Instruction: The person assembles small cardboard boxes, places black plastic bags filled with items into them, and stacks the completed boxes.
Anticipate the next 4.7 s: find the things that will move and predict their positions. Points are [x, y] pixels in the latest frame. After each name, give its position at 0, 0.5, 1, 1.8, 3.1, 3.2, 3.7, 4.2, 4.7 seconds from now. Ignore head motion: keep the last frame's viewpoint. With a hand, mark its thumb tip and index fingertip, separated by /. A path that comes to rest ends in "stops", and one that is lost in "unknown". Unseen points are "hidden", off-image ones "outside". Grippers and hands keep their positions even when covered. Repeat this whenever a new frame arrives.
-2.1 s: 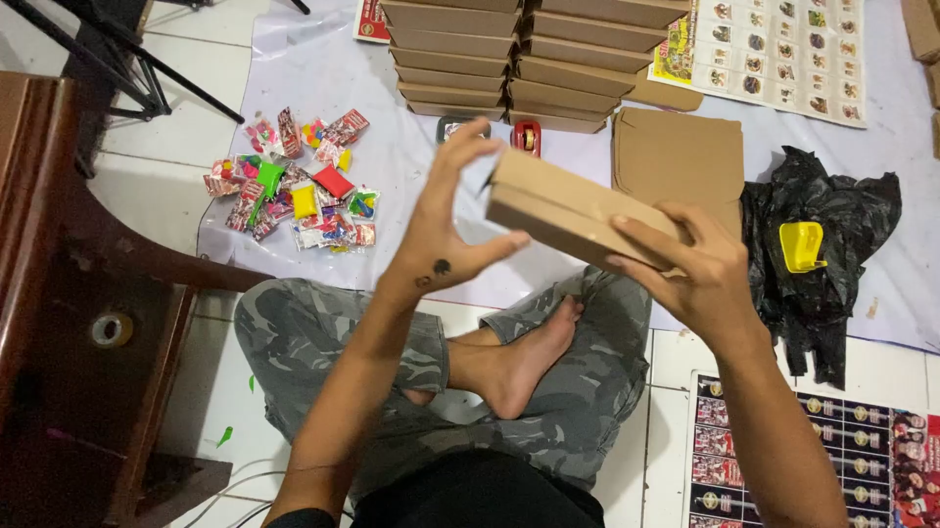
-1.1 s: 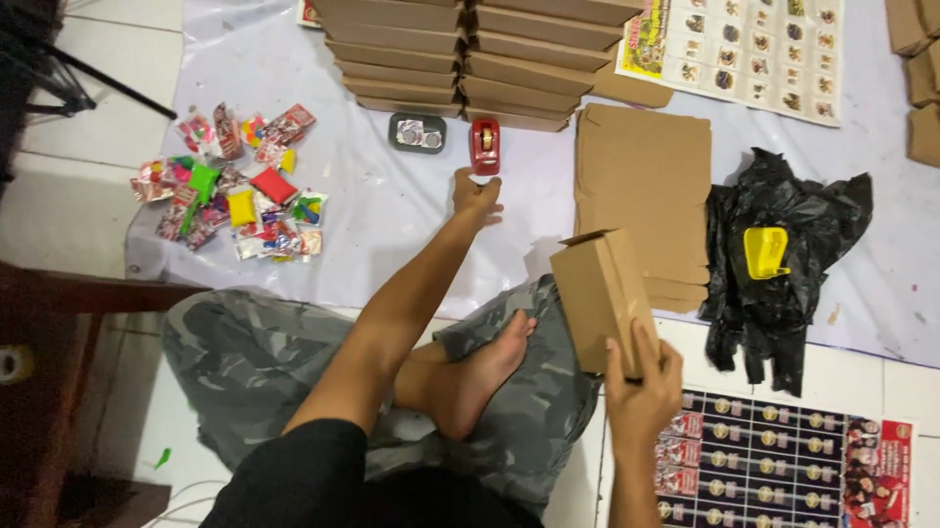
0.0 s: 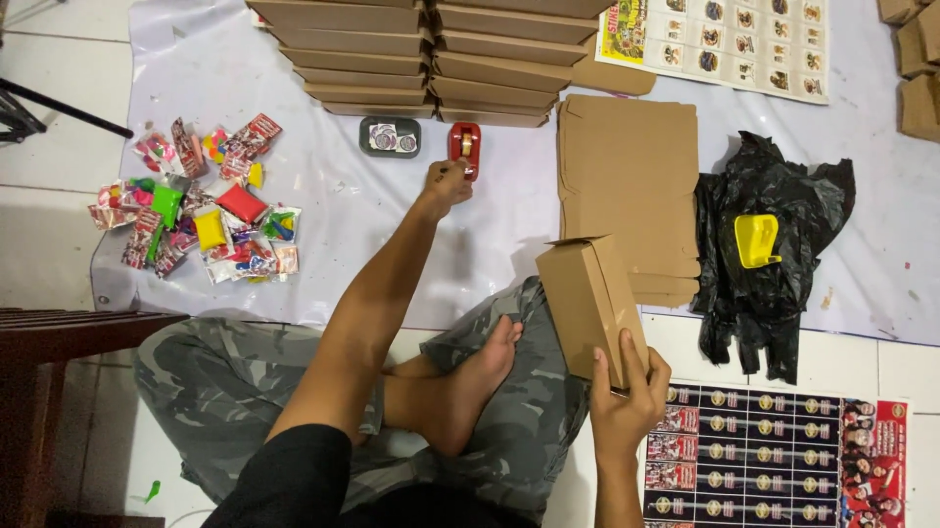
brown cardboard box with sticker: [592, 309] [596, 310] [593, 308] [568, 318] [549, 365] [552, 366] [561, 373] [564, 377] [571, 380]
left hand: [461, 160]/[466, 172] [466, 177]/[468, 180] [465, 198]/[472, 197] [524, 345]/[523, 289] [507, 391]/[494, 359] [508, 391]/[495, 359] [515, 396]/[504, 363] [528, 400]/[510, 371] [494, 380]/[487, 362]
right hand: [599, 355]/[625, 333] [603, 355]/[631, 334] [603, 356]/[628, 331] [590, 359]/[595, 347] [580, 412]/[583, 423] [582, 414]/[582, 424] [593, 427]/[591, 435] [594, 434]/[592, 440] [605, 428]/[601, 432]

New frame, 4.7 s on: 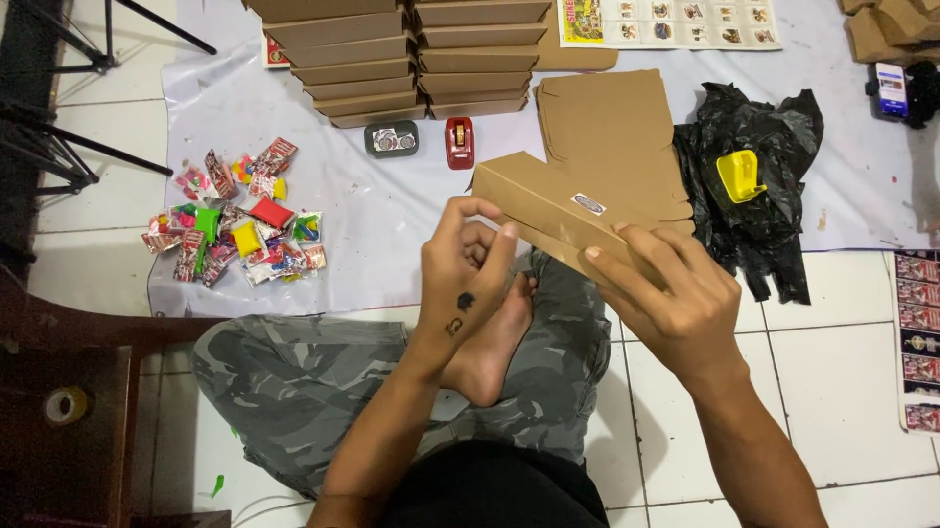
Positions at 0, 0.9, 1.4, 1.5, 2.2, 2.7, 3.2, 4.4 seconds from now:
brown cardboard box with sticker: [566, 219] [551, 251] [511, 302] [494, 326] [429, 251] [517, 218] [504, 160] outside
left hand: [506, 229]/[498, 216] [515, 289]/[505, 251] [364, 238]/[397, 225] [385, 272]/[437, 270] [381, 313]/[376, 259] [430, 355]/[408, 301] [408, 226]/[375, 177] outside
right hand: [602, 260]/[598, 258] [590, 282]/[586, 269] [567, 336]/[562, 317] [552, 365]/[544, 353] [542, 367]/[586, 265] [559, 302]/[583, 264] [623, 185]/[627, 167] outside

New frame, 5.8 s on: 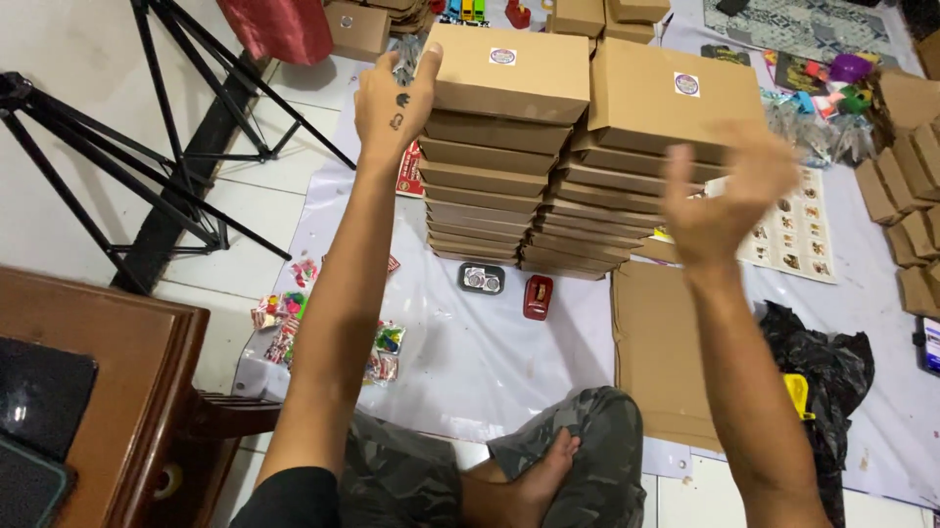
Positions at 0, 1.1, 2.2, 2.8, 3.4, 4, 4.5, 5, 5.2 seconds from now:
brown cardboard box with sticker: [679, 98] [679, 98] [679, 98] [679, 98] [679, 98] [679, 98] [660, 93] stops
brown cardboard box with sticker: [502, 70] [448, 47] [555, 344] [560, 352] [562, 301] [410, 103] [485, 75] [491, 75] [493, 77]
left hand: [435, 53]/[396, 57] [386, 52]/[339, 12] [517, 381]/[498, 305] [510, 374]/[515, 324] [429, 397]/[455, 320] [331, 151]/[309, 104] [419, 63]/[415, 38] [420, 62]/[421, 43] [434, 61]/[423, 48]
right hand: [679, 147]/[708, 125] [483, 135]/[531, 46] [563, 360]/[570, 323] [567, 372]/[578, 332] [577, 330]/[589, 331] [685, 243]/[761, 201] [662, 153]/[734, 106] [682, 150]/[730, 102] [686, 149]/[728, 100]

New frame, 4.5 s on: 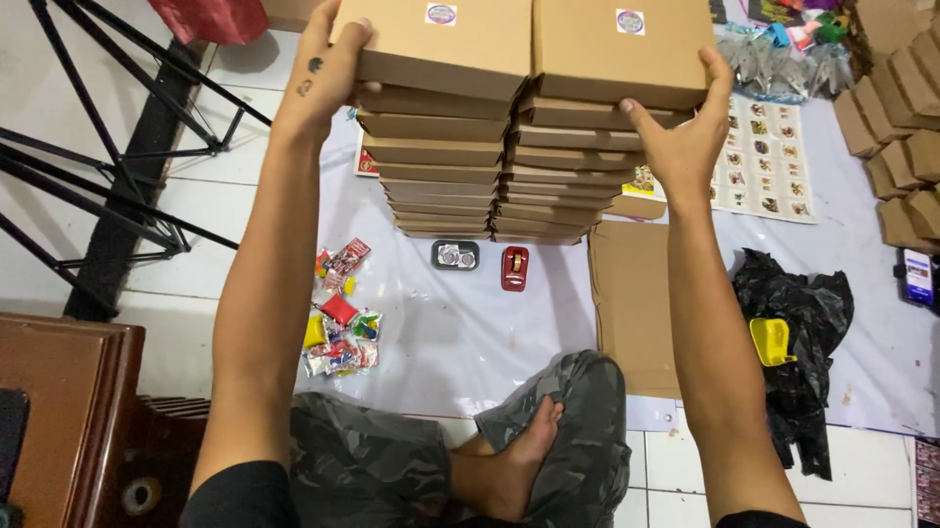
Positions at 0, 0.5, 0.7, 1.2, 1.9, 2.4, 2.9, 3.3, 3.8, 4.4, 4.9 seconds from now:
left hand: [358, 28]/[352, 1] [360, 27]/[360, 6] [375, 25]/[363, 12] [364, 22]/[342, 1] [392, 55]/outside [372, 37]/outside [374, 29]/outside [358, 15]/outside [313, 137]/[297, 114] [435, 417]/[429, 402] [449, 430]/[445, 409]
right hand: [631, 108]/[703, 48] [652, 103]/[698, 45] [656, 101]/[696, 43] [677, 100]/[716, 41] [653, 104]/[693, 54] [670, 101]/[698, 35] [656, 121]/[705, 27] [670, 128]/[730, 31] [679, 233]/[704, 206] [547, 410]/[563, 381] [589, 378]/[592, 377]

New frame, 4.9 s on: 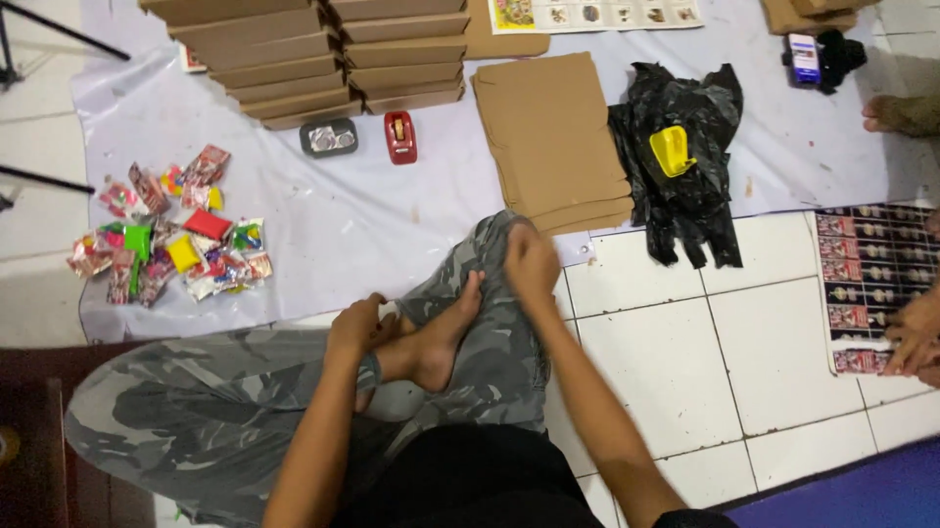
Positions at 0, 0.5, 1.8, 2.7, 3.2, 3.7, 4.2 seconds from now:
flat die-cut cardboard box blank: [549, 133] [549, 133] [549, 133] [563, 123] [548, 120] [462, 230] [405, 275]
left hand: [387, 323]/[381, 306] [401, 317]/[393, 303] [457, 321]/[448, 307] [463, 316]/[458, 306] [428, 280]/[417, 272] [412, 267]/[424, 279] [361, 311]/[350, 288]
right hand: [510, 233]/[516, 235] [515, 200]/[530, 195] [525, 169]/[538, 176] [529, 165]/[532, 171] [540, 172]/[539, 190] [436, 335]/[450, 330] [484, 190]/[510, 149]

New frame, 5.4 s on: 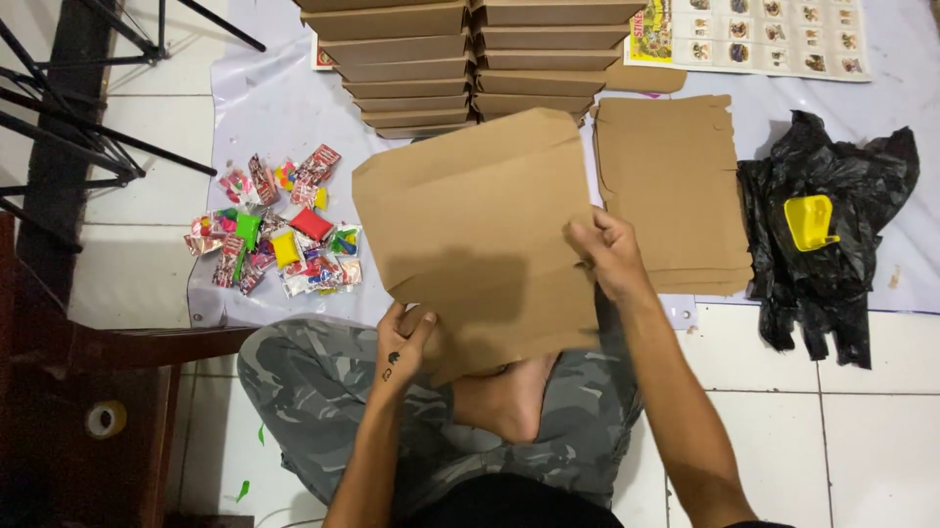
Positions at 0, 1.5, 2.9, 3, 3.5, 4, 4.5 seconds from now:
flat die-cut cardboard box blank: [477, 235] [474, 230] [353, 337] [356, 333] [406, 326] [396, 337] [405, 346]
left hand: [432, 317]/[424, 283] [365, 162]/[376, 103] [447, 339]/[455, 309] [456, 345]/[466, 313] [501, 364]/[514, 320] [517, 399]/[544, 343] [552, 361]/[533, 309]
right hand: [579, 230]/[576, 213] [571, 233]/[584, 196] [535, 296]/[535, 294] [539, 301]/[540, 293] [539, 309]/[543, 315] [545, 307]/[546, 319] [552, 310]/[554, 322]

